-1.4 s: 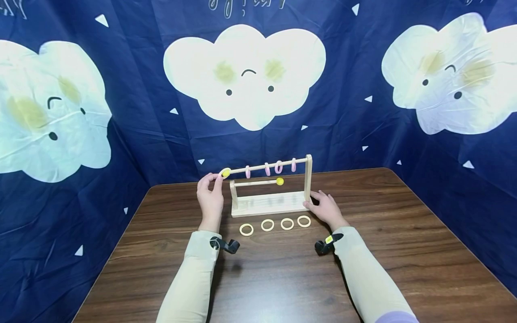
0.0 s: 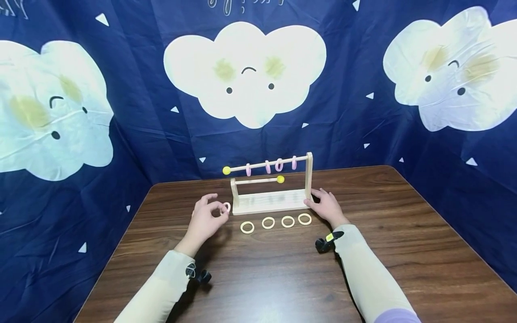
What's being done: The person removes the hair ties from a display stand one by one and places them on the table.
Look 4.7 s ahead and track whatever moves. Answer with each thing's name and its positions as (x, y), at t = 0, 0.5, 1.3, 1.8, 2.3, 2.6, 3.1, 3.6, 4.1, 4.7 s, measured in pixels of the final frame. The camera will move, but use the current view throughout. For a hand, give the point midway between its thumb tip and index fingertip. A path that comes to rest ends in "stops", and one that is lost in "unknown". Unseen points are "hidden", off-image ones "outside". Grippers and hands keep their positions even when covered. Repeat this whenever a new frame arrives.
pale peach hair tie: (226, 208) (229, 229) (230, 247) stops
pink hair tie: (248, 169) (248, 169) (248, 169) (248, 169) (248, 169) (248, 169) (248, 169) (248, 169) (243, 169) (234, 172)
left hand: (218, 215) (221, 237) (223, 255) (224, 256) (226, 213) (232, 194) (239, 177) (243, 175) (238, 173) (228, 175)

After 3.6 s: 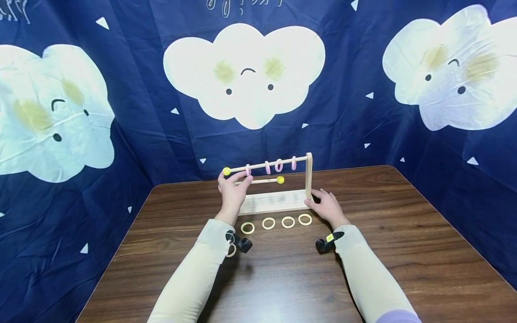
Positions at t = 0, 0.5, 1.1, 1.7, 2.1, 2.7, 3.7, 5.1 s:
pink hair tie: (248, 170) (243, 169) (234, 172) (230, 172) (225, 171) (218, 171) (230, 198) (249, 248)
left hand: (243, 175) (237, 174) (228, 176) (220, 177) (215, 175) (212, 174) (226, 205) (242, 258)

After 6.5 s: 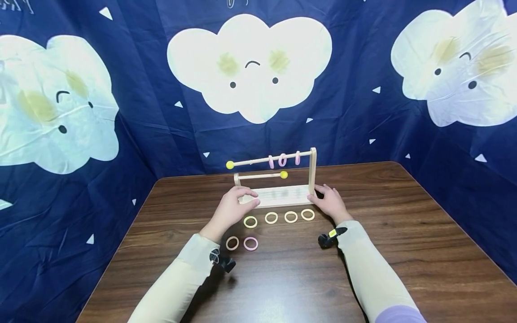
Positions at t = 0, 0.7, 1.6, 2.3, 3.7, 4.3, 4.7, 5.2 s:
pink hair tie: (271, 161) (271, 161) (267, 162) (248, 165) (229, 166) (224, 161) (231, 163) (248, 184)
left hand: (251, 199) (262, 170) (262, 167) (244, 167) (220, 170) (217, 164) (225, 168) (242, 192)

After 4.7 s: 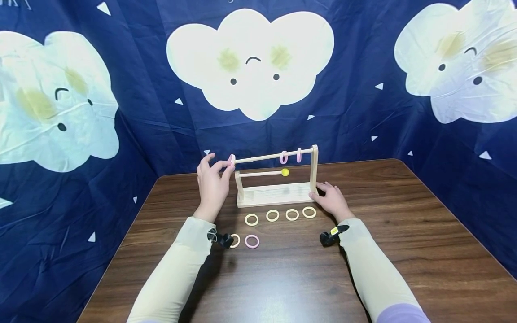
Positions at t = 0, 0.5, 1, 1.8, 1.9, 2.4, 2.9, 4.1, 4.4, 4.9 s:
pink hair tie: (232, 161) (249, 183) (257, 201) (277, 227) (277, 230) (276, 236) stops
left hand: (226, 166) (242, 190) (254, 208) (269, 234) (269, 237) (267, 243) (267, 244) (271, 172) (272, 163) (277, 162)

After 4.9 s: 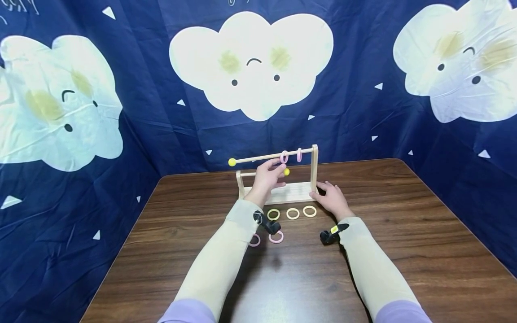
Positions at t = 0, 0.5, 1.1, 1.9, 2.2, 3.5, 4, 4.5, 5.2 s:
pink hair tie: (284, 157) (282, 157) (267, 159) (246, 161) (241, 163) (225, 160) (232, 164) (258, 175) (285, 208)
left hand: (278, 162) (277, 161) (262, 162) (241, 164) (235, 166) (218, 164) (225, 168) (250, 181) (277, 213)

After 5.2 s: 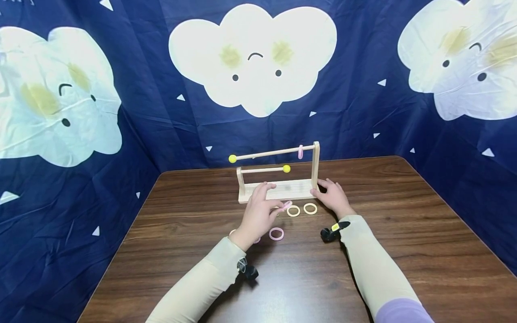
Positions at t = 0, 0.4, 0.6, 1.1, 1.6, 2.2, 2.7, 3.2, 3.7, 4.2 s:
pink hair tie: (286, 205) (294, 222) (295, 229) (296, 233) stops
pink hair tie: (301, 152) (301, 152) (301, 152) (301, 152) (301, 152) (301, 152) (301, 152) (302, 153) (293, 154) (276, 155)
left hand: (277, 210) (285, 224) (287, 232) (287, 240) (289, 236) (291, 178) (293, 158) (298, 158) (289, 157) (272, 158)

